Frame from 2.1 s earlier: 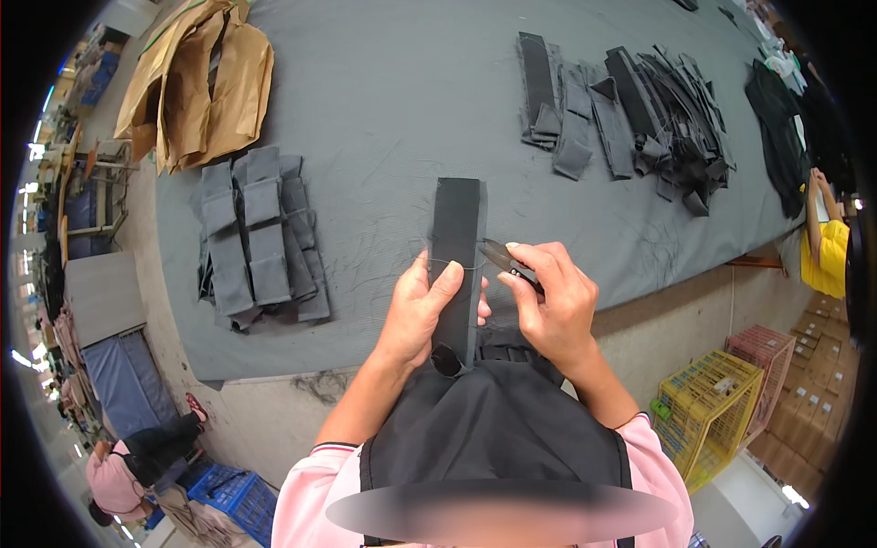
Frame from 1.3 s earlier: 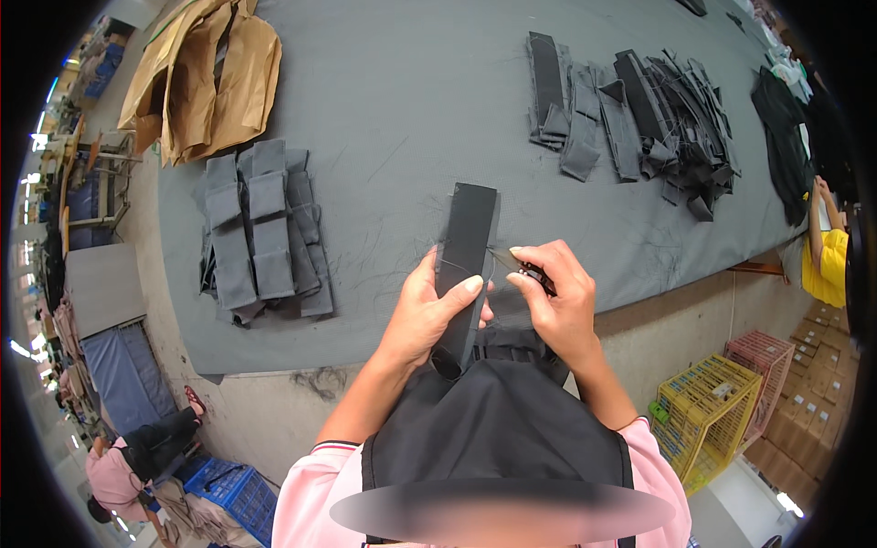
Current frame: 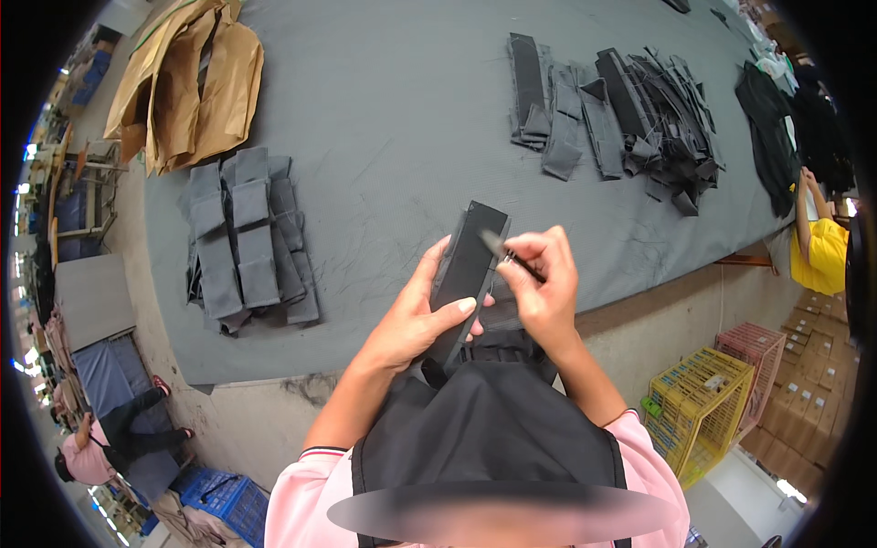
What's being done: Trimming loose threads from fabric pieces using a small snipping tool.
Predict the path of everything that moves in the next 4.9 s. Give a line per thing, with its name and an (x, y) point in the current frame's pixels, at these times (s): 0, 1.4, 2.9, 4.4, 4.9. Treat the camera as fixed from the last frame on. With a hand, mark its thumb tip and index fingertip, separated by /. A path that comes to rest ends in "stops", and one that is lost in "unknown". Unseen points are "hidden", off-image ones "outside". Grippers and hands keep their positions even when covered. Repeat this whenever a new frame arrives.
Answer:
black thread snips: (510, 256) (544, 257) (527, 269) (542, 267) (542, 207)
grey fabric strip with loops: (463, 285) (447, 327) (457, 240) (466, 248) (494, 267)
left hand: (477, 298)/(459, 248) (473, 270)/(496, 267) (475, 258)/(476, 235) (481, 270)/(481, 247) (499, 296)/(479, 214)
right hand: (504, 262)/(515, 241) (547, 269)/(544, 246) (517, 278)/(536, 253) (530, 271)/(547, 253) (515, 208)/(512, 218)

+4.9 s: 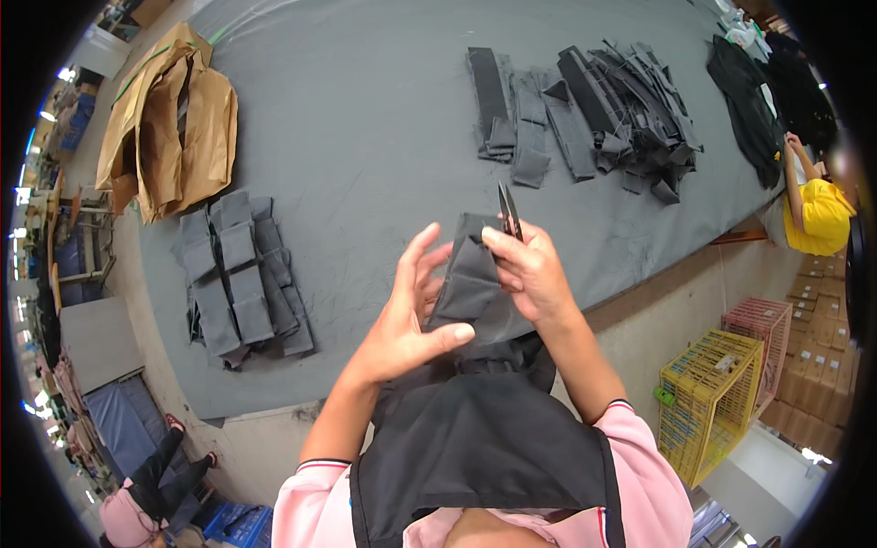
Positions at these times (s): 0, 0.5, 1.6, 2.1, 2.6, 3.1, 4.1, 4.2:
black thread snips: (511, 219) (498, 281) (461, 281) (490, 281) (485, 305) (473, 298) stops
grey fabric strip with loops: (469, 285) (432, 294) (442, 288) (449, 288) (443, 302) (444, 306) (448, 296) (446, 295)
left hand: (474, 313)/(448, 235) (440, 271)/(448, 264) (451, 288)/(451, 282) (460, 299)/(455, 280) (453, 297)/(444, 285) (452, 309)/(454, 298) (459, 320)/(439, 296) (455, 317)/(429, 287)
right hand: (485, 224)/(483, 234) (481, 284)/(491, 258) (461, 287)/(463, 265) (456, 291)/(472, 288) (467, 307)/(465, 299) (476, 313)/(471, 284) stops

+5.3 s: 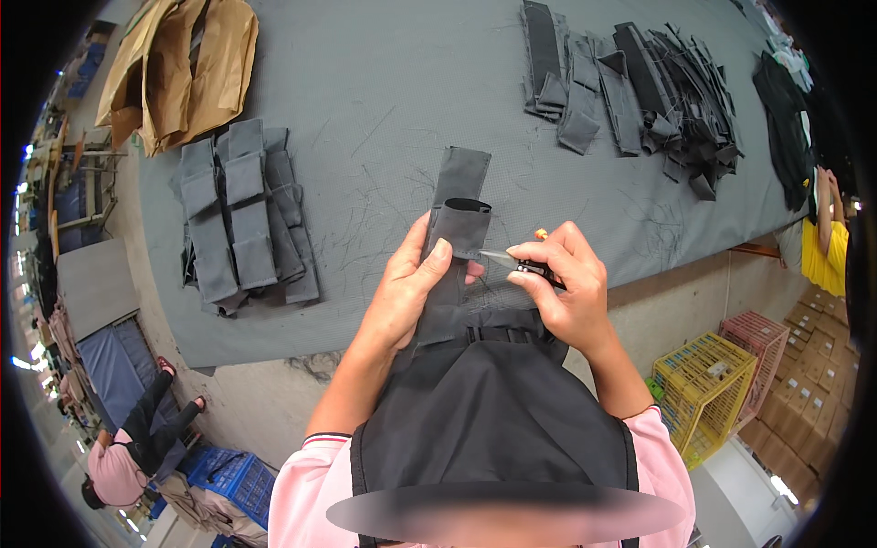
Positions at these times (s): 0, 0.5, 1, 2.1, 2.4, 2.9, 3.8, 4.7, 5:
black thread snips: (523, 266) (527, 263) (511, 293) (475, 304) (477, 304) (487, 310) (513, 298) (486, 301) (478, 305)
grey fabric strip with loops: (454, 244) (449, 242) (420, 213) (410, 205) (407, 204) (410, 208) (414, 205) (423, 212) (428, 212)
left hand: (448, 235)/(460, 218) (443, 231)/(460, 213) (396, 180)/(426, 173) (378, 170)/(391, 164) (377, 170)/(394, 165) (377, 174)/(400, 169) (385, 168)/(413, 159) (400, 167)/(428, 162) (406, 169)/(433, 166)
right hand: (515, 272)/(519, 251) (514, 269)/(521, 247) (499, 302)/(507, 280) (467, 311)/(474, 289) (467, 311)/(475, 289) (480, 312)/(488, 293) (515, 304)/(518, 284) (493, 312)/(491, 290) (484, 312)/(480, 291)

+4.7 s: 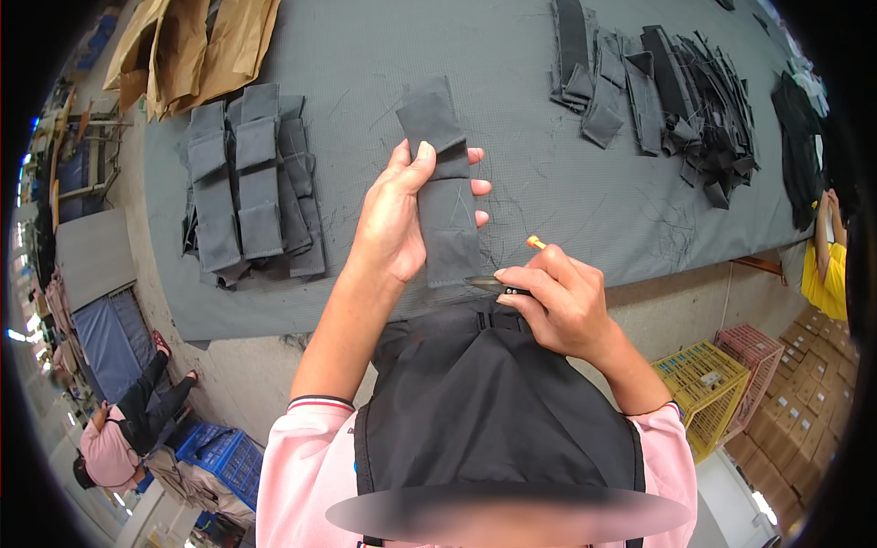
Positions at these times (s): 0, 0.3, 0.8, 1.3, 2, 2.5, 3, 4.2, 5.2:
black thread snips: (502, 286) (493, 290) (500, 289) (460, 352) (514, 267) (515, 266) (498, 277) (534, 263) (558, 229)
grey fabric strip with loops: (444, 189) (449, 190) (449, 187) (448, 186) (467, 181) (478, 185) (485, 195) (490, 225) (476, 249)
left hand: (424, 141)/(452, 139) (430, 144)/(457, 143) (431, 141)/(455, 139) (439, 141)/(441, 122) (458, 148)/(435, 119) (477, 162)/(455, 125) (481, 170)/(468, 136) (479, 250)/(452, 164) (496, 281)/(467, 236)
right hand: (507, 298)/(509, 275) (498, 297)/(496, 275) (507, 297)/(507, 277) (480, 320)/(470, 313) (518, 275)/(518, 250) (526, 281)/(520, 253) (517, 285)/(505, 262) (511, 257)/(516, 212) (533, 227)/(540, 204)

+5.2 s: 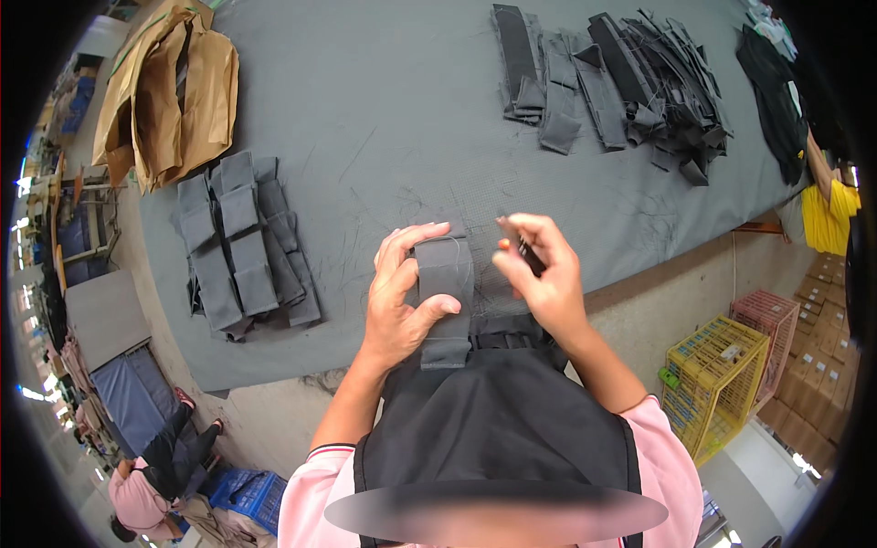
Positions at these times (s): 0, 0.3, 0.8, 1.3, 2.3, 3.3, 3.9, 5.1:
black thread snips: (522, 248) (521, 290) (523, 287) (499, 282) (519, 266) (503, 248) (495, 249) (501, 270)
grey fabric strip with loops: (445, 281) (445, 286) (448, 289) (453, 298) (455, 295) (440, 239) (439, 254) (430, 252)
left hand: (467, 309)/(437, 270) (458, 318)/(441, 262) (461, 317)/(447, 267) (466, 326)/(450, 286) (475, 335)/(446, 283) (408, 237)/(406, 218) (438, 244)/(433, 252) (422, 225)/(433, 225)
right hand: (497, 250)/(501, 227) (503, 296)/(514, 268) (507, 292)/(516, 270) (494, 295)/(502, 272) (503, 279)/(515, 263) (468, 260)/(472, 254) (490, 258)/(497, 233) (486, 272)/(496, 249)

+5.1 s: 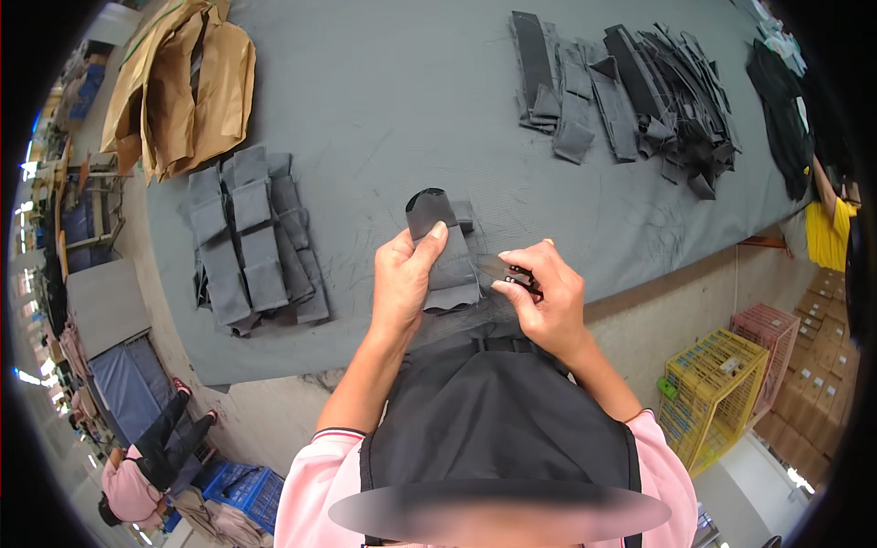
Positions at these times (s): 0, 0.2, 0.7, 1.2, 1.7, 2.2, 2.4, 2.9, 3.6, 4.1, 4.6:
black thread snips: (515, 275) (515, 279) (503, 284) (512, 285) (511, 286) (496, 302) (490, 300) (512, 295) (587, 220) (536, 80) (524, 180)
grey fabric strip with loops: (445, 253) (445, 257) (451, 265) (456, 273) (461, 280) (465, 272) (467, 274) (466, 272) (366, 255) (224, 248) (224, 248)
dark grey fabric strip: (533, 67) (533, 67) (533, 67) (533, 67) (533, 67) (533, 67) (533, 67) (533, 67) (533, 67) (535, 51) (461, 158)
left hand: (440, 226)/(450, 227) (439, 229)/(451, 228) (447, 233)/(455, 239) (453, 237)/(454, 243) (460, 246)/(460, 255) (457, 240)/(459, 269) (463, 239)/(464, 270) (462, 242)/(466, 270) (318, 249)/(354, 246) (215, 258)/(199, 250) (430, 209)/(400, 163)
right hand: (500, 277)/(512, 255) (498, 286)/(507, 262) (497, 290)/(505, 270) (510, 294)/(516, 272) (506, 301)/(503, 282) (496, 307)/(503, 289) (493, 307)/(501, 294) (499, 305)/(509, 287) (564, 205)/(552, 208) (520, 86)/(553, 63) (492, 206)/(493, 160)

